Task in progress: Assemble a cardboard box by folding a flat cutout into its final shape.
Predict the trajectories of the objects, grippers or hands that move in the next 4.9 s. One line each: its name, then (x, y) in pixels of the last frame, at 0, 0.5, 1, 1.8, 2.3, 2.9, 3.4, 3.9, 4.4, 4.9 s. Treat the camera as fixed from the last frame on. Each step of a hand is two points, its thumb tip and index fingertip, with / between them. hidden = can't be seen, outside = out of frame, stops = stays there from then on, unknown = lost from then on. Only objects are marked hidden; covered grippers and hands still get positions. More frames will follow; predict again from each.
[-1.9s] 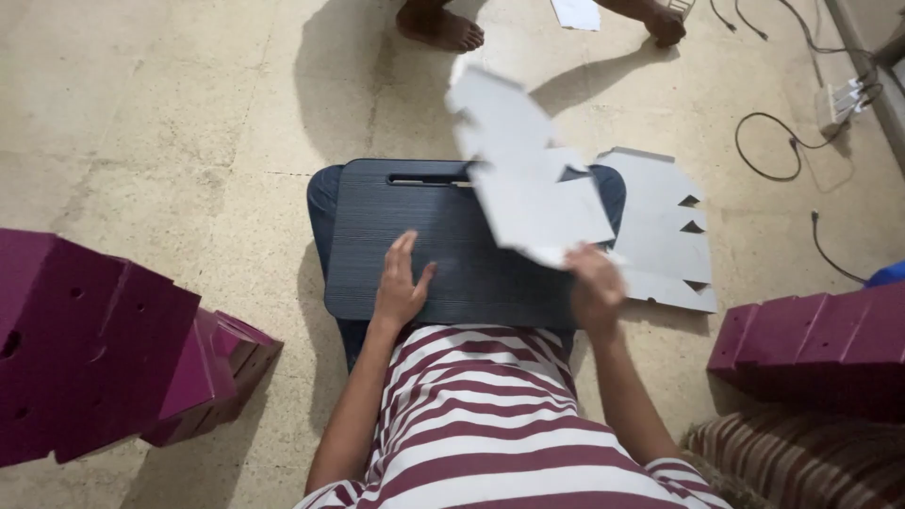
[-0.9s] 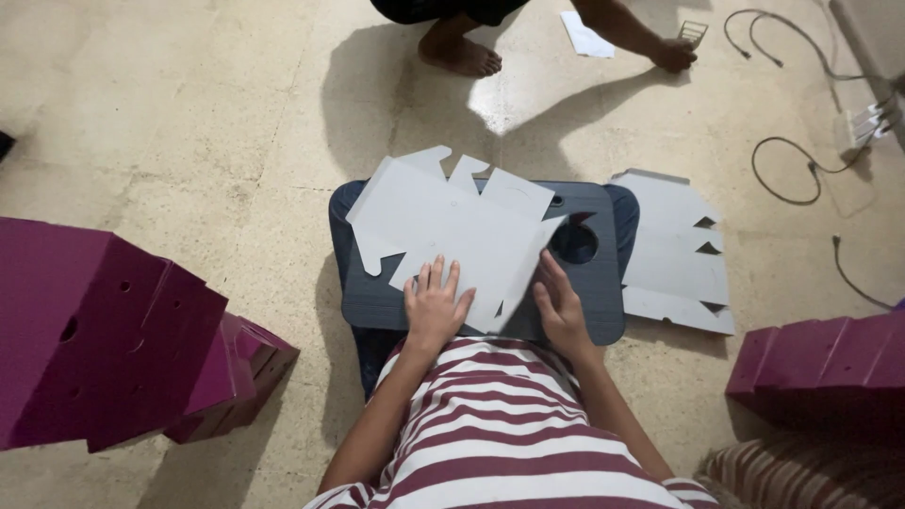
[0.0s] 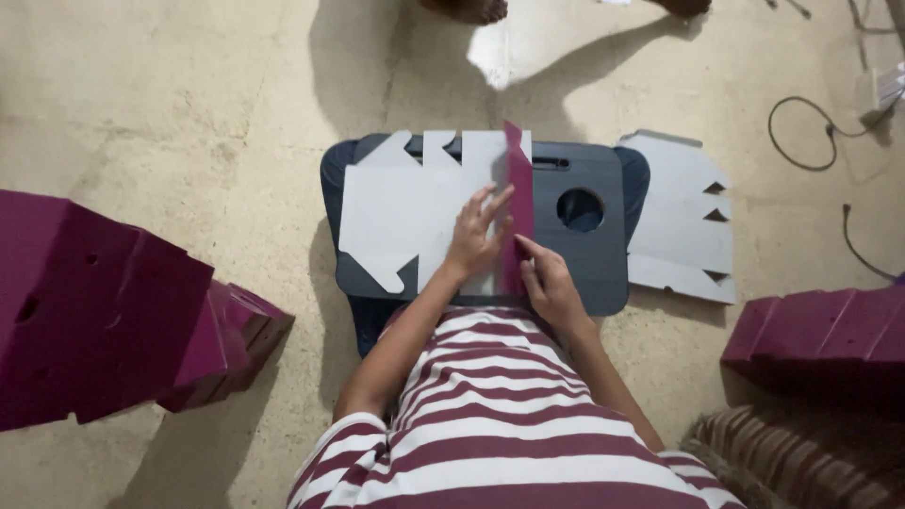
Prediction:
left hand: (512, 220)/(511, 187) (519, 232)/(522, 203) stops
right hand: (524, 263)/(520, 233) (530, 247)/(532, 244) (526, 235)/(528, 238) (524, 165)/(531, 167) (525, 165)/(531, 170) (526, 254)/(533, 255) (522, 204)/(529, 206) (524, 170)/(533, 173) (526, 249)/(533, 252) (515, 161)/(524, 163)

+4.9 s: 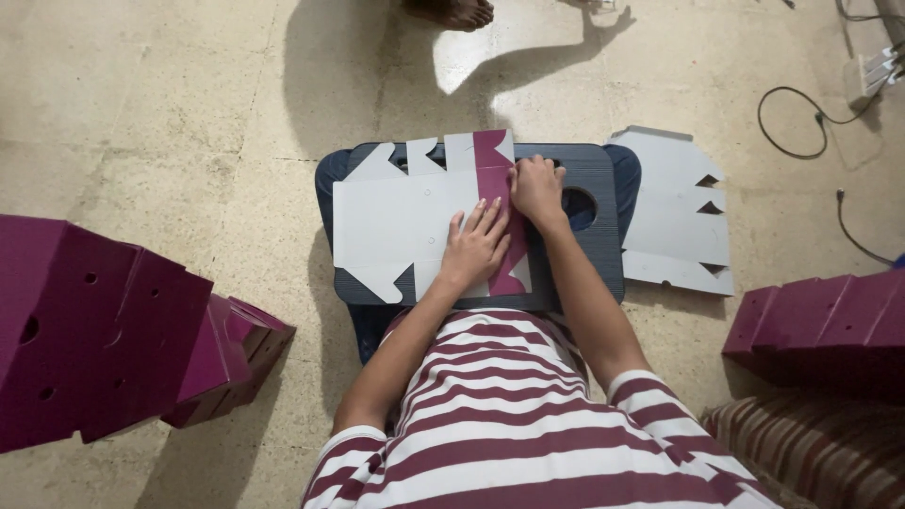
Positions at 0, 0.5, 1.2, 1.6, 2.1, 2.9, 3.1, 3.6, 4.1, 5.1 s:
left hand: (509, 236)/(512, 211) (510, 233)/(511, 209) (511, 230)/(512, 202) (482, 225)/(479, 201) (426, 234)/(422, 216) (490, 221)/(486, 197) (490, 223)/(493, 197) (490, 225)/(493, 199) (489, 231)/(490, 205) (454, 208)/(450, 203)
right hand: (509, 172)/(518, 173) (519, 261)/(524, 260) (519, 245)/(519, 217) (480, 268)/(482, 229) (472, 277)/(465, 247) (507, 258)/(507, 252) (502, 245)/(504, 245) (496, 188)/(499, 189) (491, 161)/(496, 164) (480, 266)/(483, 240)

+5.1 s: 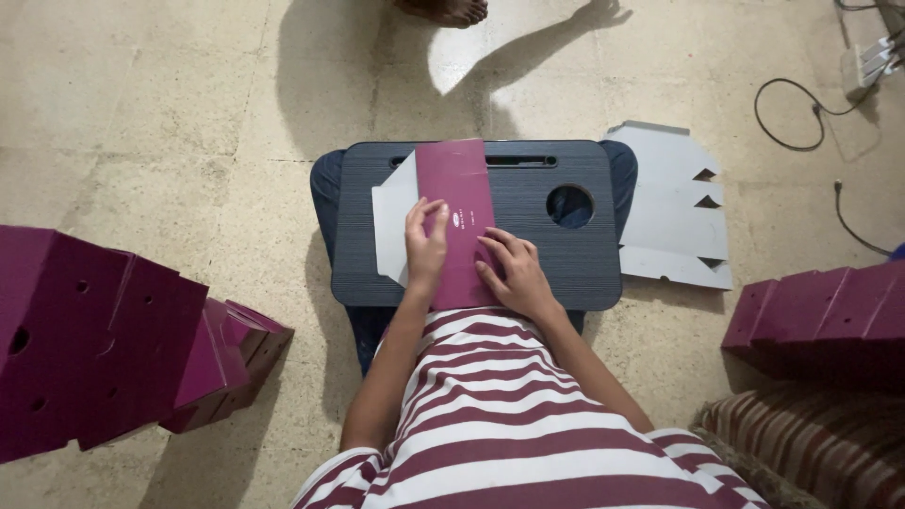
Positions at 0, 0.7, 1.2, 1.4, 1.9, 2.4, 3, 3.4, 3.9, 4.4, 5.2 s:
white and magenta cardboard box cutout: (445, 223) (441, 222) (461, 221) (464, 221) (464, 219) (498, 215) stops
left hand: (448, 209)/(445, 203) (478, 199)/(451, 185) (516, 225)/(501, 185) (443, 223)/(418, 203) (402, 226)/(376, 209) (464, 232)/(468, 219) (460, 240)/(462, 234) (440, 182)/(434, 185) (436, 176)/(436, 182) (440, 177)/(432, 178) (437, 212)/(432, 211)
right hand: (475, 265)/(478, 239) (523, 253)/(490, 221) (600, 214)/(580, 198) (563, 239)/(580, 204) (534, 251)/(555, 202) (583, 236)/(578, 211) (467, 270)/(462, 239) stops

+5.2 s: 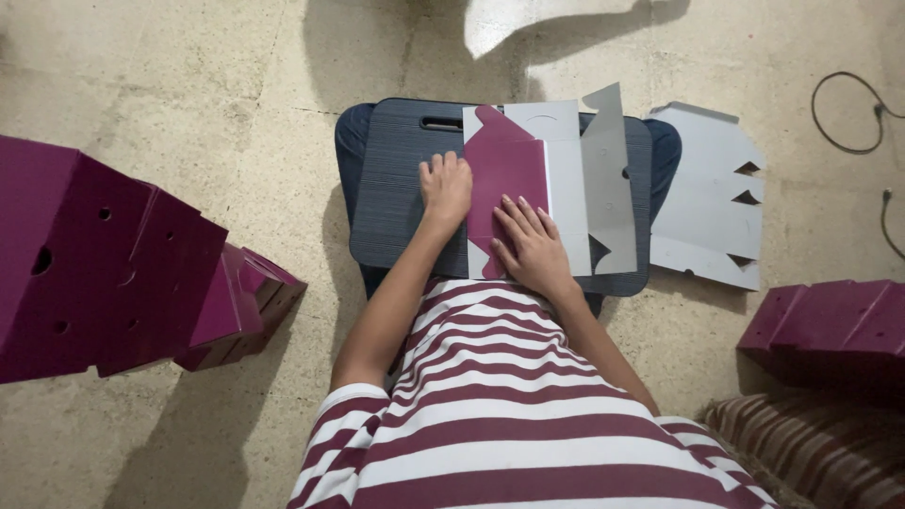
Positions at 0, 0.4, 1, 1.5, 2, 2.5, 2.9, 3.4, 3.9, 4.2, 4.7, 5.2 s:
white and magenta cardboard box cutout: (532, 189) (531, 189) (529, 188) (524, 188) (514, 185) (496, 184) (489, 185) (465, 178) (459, 181) (460, 194) (455, 186) (455, 177)
left hand: (466, 175)/(461, 174) (470, 214)/(461, 211) (471, 239)/(464, 237) (486, 258)/(464, 216) (466, 247)/(421, 196) (429, 222)/(381, 199) (459, 233)/(440, 203) (484, 234)/(480, 208) (576, 284)/(564, 273) (568, 267)/(558, 246) (549, 219)/(545, 207) (536, 216)/(528, 205)
right hand: (490, 243)/(492, 210) (489, 242)/(492, 211) (506, 227)/(508, 199) (545, 199)/(533, 185) (501, 207)/(486, 177) (597, 236)/(577, 221) (614, 246)/(590, 227) (552, 249)/(544, 231) (551, 214)/(546, 218) (564, 219)/(581, 198) (555, 221)/(569, 198) (548, 221)/(537, 226)

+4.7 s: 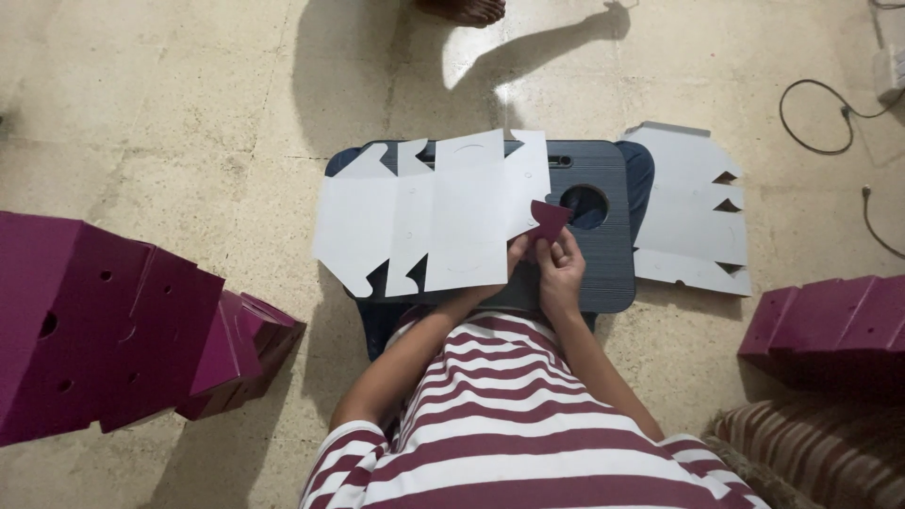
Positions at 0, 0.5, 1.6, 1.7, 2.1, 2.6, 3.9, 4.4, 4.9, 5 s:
white and magenta cardboard box cutout: (441, 213) (441, 205) (455, 191) (455, 191) (446, 189) (454, 183) (455, 176) (453, 173) stops
left hand: (533, 238)/(529, 226) (521, 236)/(512, 226) (498, 224)/(508, 263) (500, 225)/(506, 260) (499, 219)/(501, 257) (502, 222)/(505, 259) (489, 227)/(508, 234) (490, 218)/(505, 231) (487, 216)/(497, 231) (486, 216)/(497, 232)
right hand: (540, 239)/(551, 216) (533, 240)/(524, 245) (530, 243)/(523, 257) (528, 243)/(520, 257) (519, 237)/(509, 257) (520, 238)/(511, 259) (542, 230)/(533, 242) (538, 232)/(532, 244) stops

